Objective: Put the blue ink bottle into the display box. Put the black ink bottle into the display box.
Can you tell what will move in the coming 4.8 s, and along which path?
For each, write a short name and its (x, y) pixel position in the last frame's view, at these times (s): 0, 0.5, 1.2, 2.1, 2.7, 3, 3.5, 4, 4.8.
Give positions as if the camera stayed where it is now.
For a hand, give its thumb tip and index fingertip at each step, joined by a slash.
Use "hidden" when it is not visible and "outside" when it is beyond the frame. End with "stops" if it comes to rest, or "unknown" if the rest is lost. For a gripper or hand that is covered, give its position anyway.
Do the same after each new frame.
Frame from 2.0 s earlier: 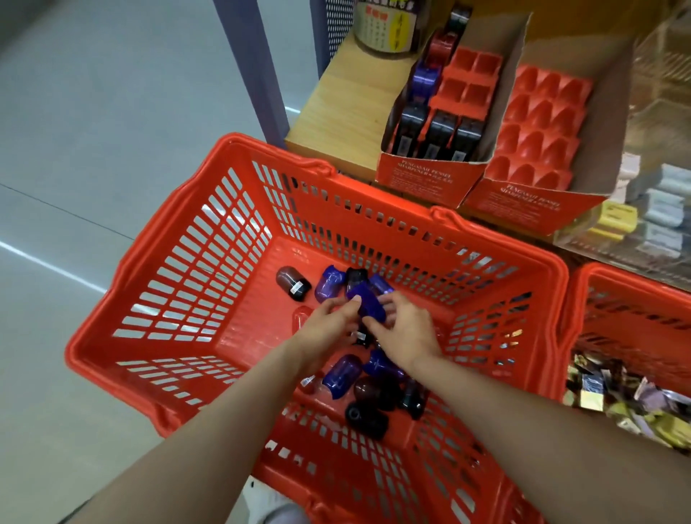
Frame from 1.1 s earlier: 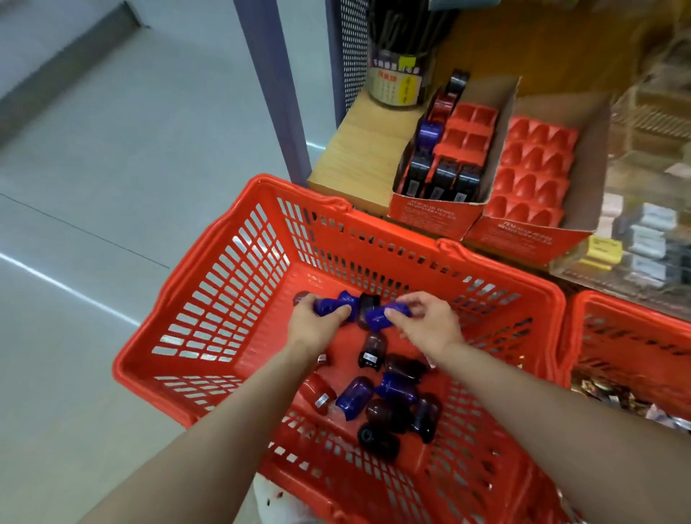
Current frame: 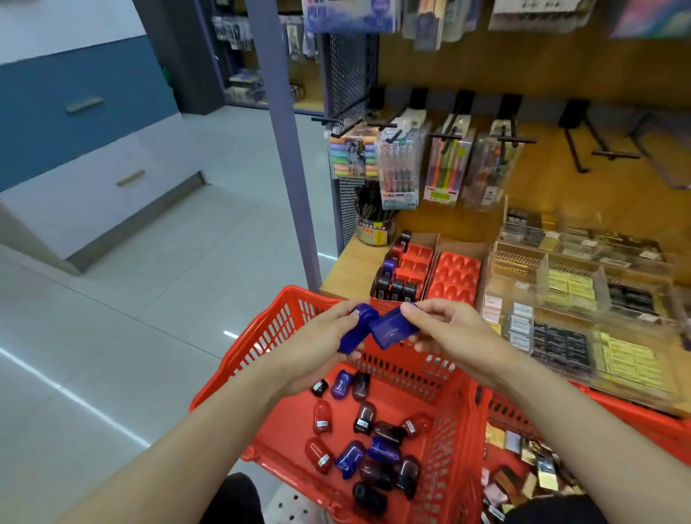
blue ink bottle: (357, 327) (369, 322) (393, 245) (399, 268) stops
blue ink bottle: (393, 326) (392, 332) (428, 247) (416, 269) stops
left hand: (358, 313)/(375, 303) (386, 328)/(386, 301) (397, 259)/(396, 235) (406, 273)/(405, 258) (401, 270)/(405, 261) (397, 269)/(405, 260) (397, 290)/(402, 276) (399, 274)/(408, 263) (329, 436)/(328, 433)
right hand: (398, 308)/(398, 316) (393, 311)/(382, 324) (421, 248)/(430, 234) (411, 270)/(413, 260) (415, 269)/(415, 259) (415, 266)/(409, 253) (405, 284)/(406, 276) (419, 268)/(413, 264) (409, 431)/(401, 431)

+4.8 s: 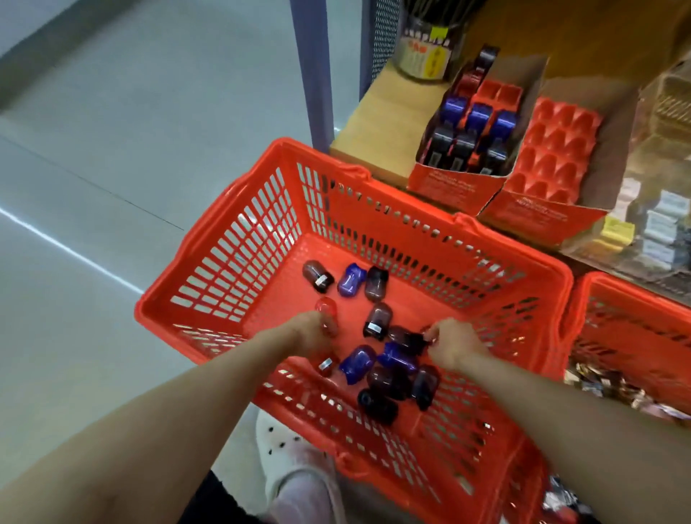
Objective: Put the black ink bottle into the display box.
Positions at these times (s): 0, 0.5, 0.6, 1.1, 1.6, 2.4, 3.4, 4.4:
black ink bottle: (378, 406) (378, 406) (378, 406) (375, 355) (372, 301) (359, 277) (535, 166) (517, 53)
smoky black ink bottle: (406, 339) (406, 339) (408, 334) (411, 302) stops
blue ink bottle: (397, 359) (394, 352) (386, 349) (403, 328) stops
left hand: (335, 344)/(333, 339) (346, 355)/(356, 334) (346, 350)/(355, 332) (338, 328)/(341, 320) (382, 288)/(386, 291) (357, 288)/(368, 273) (541, 201)/(541, 151) (498, 121)/(487, 64)
right hand: (436, 348)/(424, 345) (392, 392)/(380, 355) (396, 388)/(381, 345) (379, 406)/(355, 371) (403, 279)/(386, 289) (410, 318)/(409, 313) (576, 146)/(566, 136) (502, 59)/(520, 28)

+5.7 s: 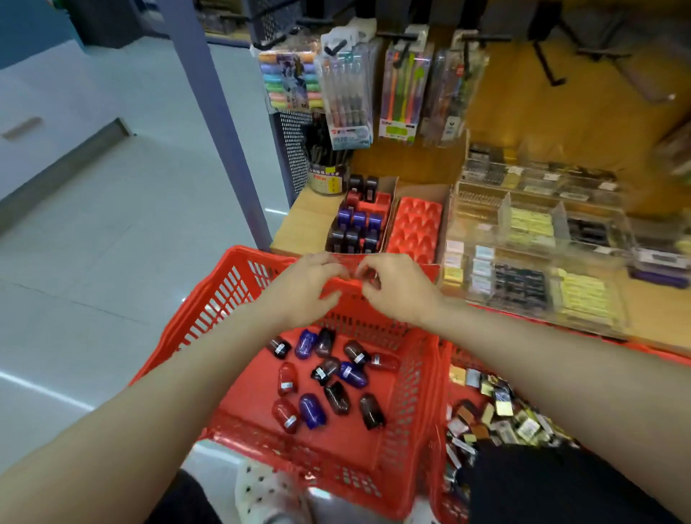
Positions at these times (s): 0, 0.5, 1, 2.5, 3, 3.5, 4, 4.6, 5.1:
smoky black ink bottle: (371, 411) (371, 411) (354, 384) (262, 344) (283, 314) (328, 248) (378, 228) (360, 218) (354, 217)
smoky black ink bottle: (337, 398) (337, 398) (337, 398) (275, 344) (297, 328) (352, 278) (400, 264) (385, 238) (374, 225)
smoky black ink bottle: (326, 370) (326, 370) (326, 370) (322, 372) (339, 337) (419, 285) (451, 250) (457, 228) (443, 221)
left hand: (335, 294)/(346, 276) (294, 386)/(296, 387) (320, 395)/(321, 370) (289, 340)/(274, 336) (310, 325)/(299, 300) (362, 240)/(353, 203) (402, 235)/(400, 193) (396, 236)/(389, 189) (388, 233)/(372, 197)
right hand: (368, 282)/(355, 278) (364, 384)/(372, 364) (341, 388)/(354, 384) (336, 371)/(315, 356) (331, 342)/(337, 333) (398, 273)/(390, 278) (414, 240)/(405, 247) (455, 194)/(423, 210) (430, 221)/(440, 209)

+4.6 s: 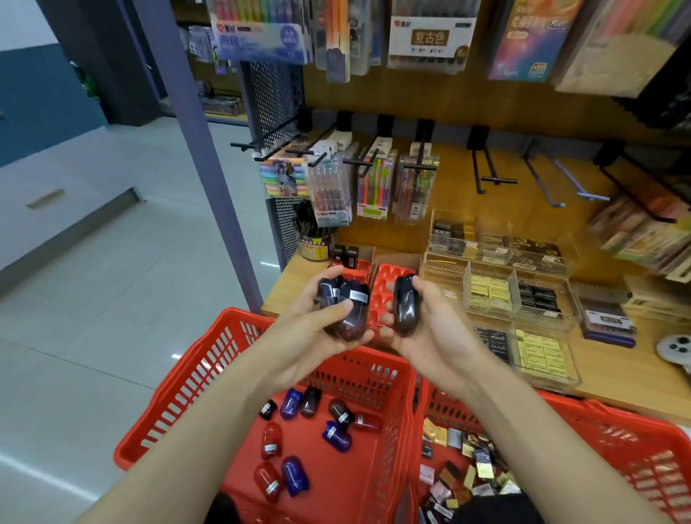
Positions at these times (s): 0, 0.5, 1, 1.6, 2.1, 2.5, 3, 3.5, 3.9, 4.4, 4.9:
smoky black ink bottle: (329, 296) (332, 288) (336, 291) (358, 292) (351, 282) (359, 281) (395, 295) (401, 312) stops
smoky black ink bottle: (352, 310) (349, 293) (353, 293) (372, 293) (395, 301) (386, 312) stops
smoky black ink bottle: (406, 304) (407, 290) (374, 310) stops
left hand: (358, 309)/(354, 271) (360, 301)/(348, 270) (362, 305)/(349, 273) (382, 307)/(375, 276) (356, 284)/(351, 265) (366, 296)/(358, 268) (396, 316)/(386, 282) (374, 329)/(388, 300) (365, 334)/(387, 303) (278, 371)/(282, 363) (292, 405)/(291, 398)
right hand: (403, 277)/(380, 289) (397, 290)/(406, 279) (368, 321)/(372, 298) (367, 286)/(372, 281) (389, 301)/(396, 281) (379, 320)/(385, 300) (391, 288)/(393, 275) (389, 320)/(393, 301) (395, 319)/(397, 304) (329, 374)/(327, 376) (331, 415)/(346, 403)

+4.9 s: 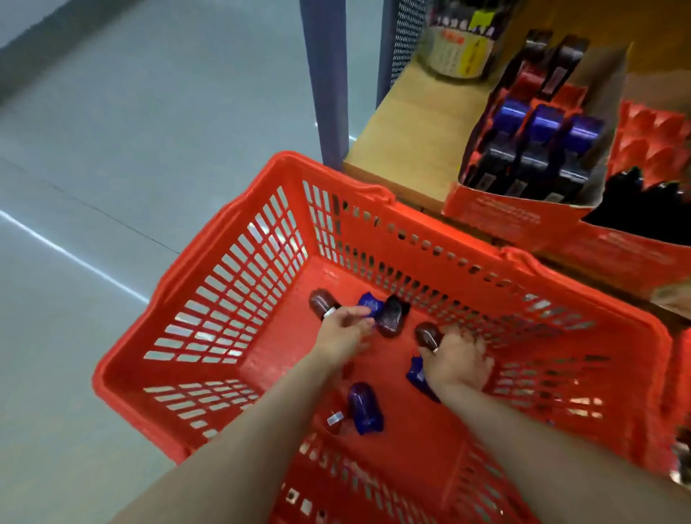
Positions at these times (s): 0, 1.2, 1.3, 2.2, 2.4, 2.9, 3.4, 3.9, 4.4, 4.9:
smoky black ink bottle: (324, 305) hidden hidden (349, 300) (405, 284) outside outside outside (673, 141) (646, 155)
smoky black ink bottle: (392, 316) (352, 294) (340, 292) (303, 273) (346, 256) outside outside (643, 129) (642, 124) (671, 121)
smoky black ink bottle: (429, 336) (327, 305) (323, 313) (288, 267) (330, 259) outside outside (619, 105) (617, 102) (644, 95)
left hand: (372, 323)/(372, 314) (326, 294)/(329, 281) (329, 281)/(334, 279) (322, 267)/(319, 252) (377, 257)/(374, 223) outside outside (676, 156)/(638, 58) (669, 159)/(640, 57) outside/(670, 49)
right hand: (422, 342)/(445, 330) (339, 309)/(365, 288) (328, 308)/(350, 284) (351, 304)/(349, 281) (428, 299)/(428, 268) unknown

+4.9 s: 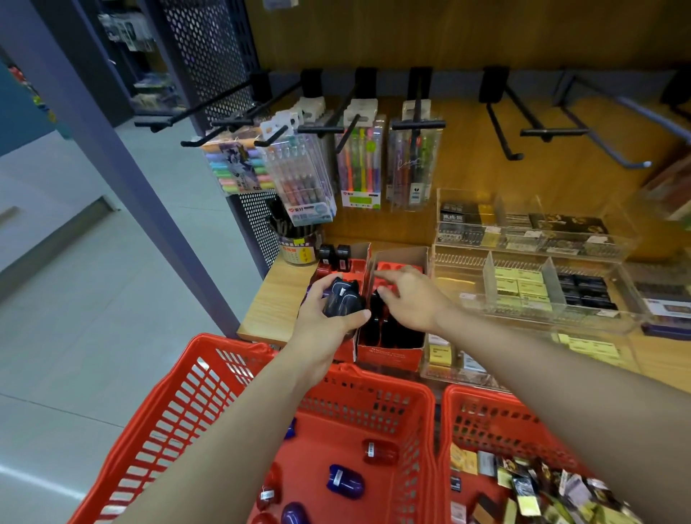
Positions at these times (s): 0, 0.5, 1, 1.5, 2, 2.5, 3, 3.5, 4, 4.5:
smoky black ink bottle: (349, 304) (401, 287) (398, 292) (404, 280) (399, 300) (392, 304) stops
smoky black ink bottle: (335, 296) (354, 286) (362, 291) (364, 283) (347, 281) (366, 281) (421, 282) (409, 304) (414, 301) (419, 297)
left hand: (371, 315)/(346, 271) (383, 305)/(363, 263) (372, 294)/(365, 271) (393, 297)/(381, 270) (356, 289)/(351, 274) (375, 294)/(365, 278) (399, 323)/(400, 294) (390, 328)/(399, 301) (355, 344)/(360, 334) (274, 501)/(273, 481)
right hand: (378, 283)/(374, 272) (398, 283)/(403, 272) (411, 299)/(400, 277) (399, 270)/(399, 277) (396, 313)/(396, 283) (404, 291)/(386, 272) (411, 294)/(414, 265) (398, 315)/(402, 288) (391, 309)/(380, 301) (352, 485)/(354, 451)

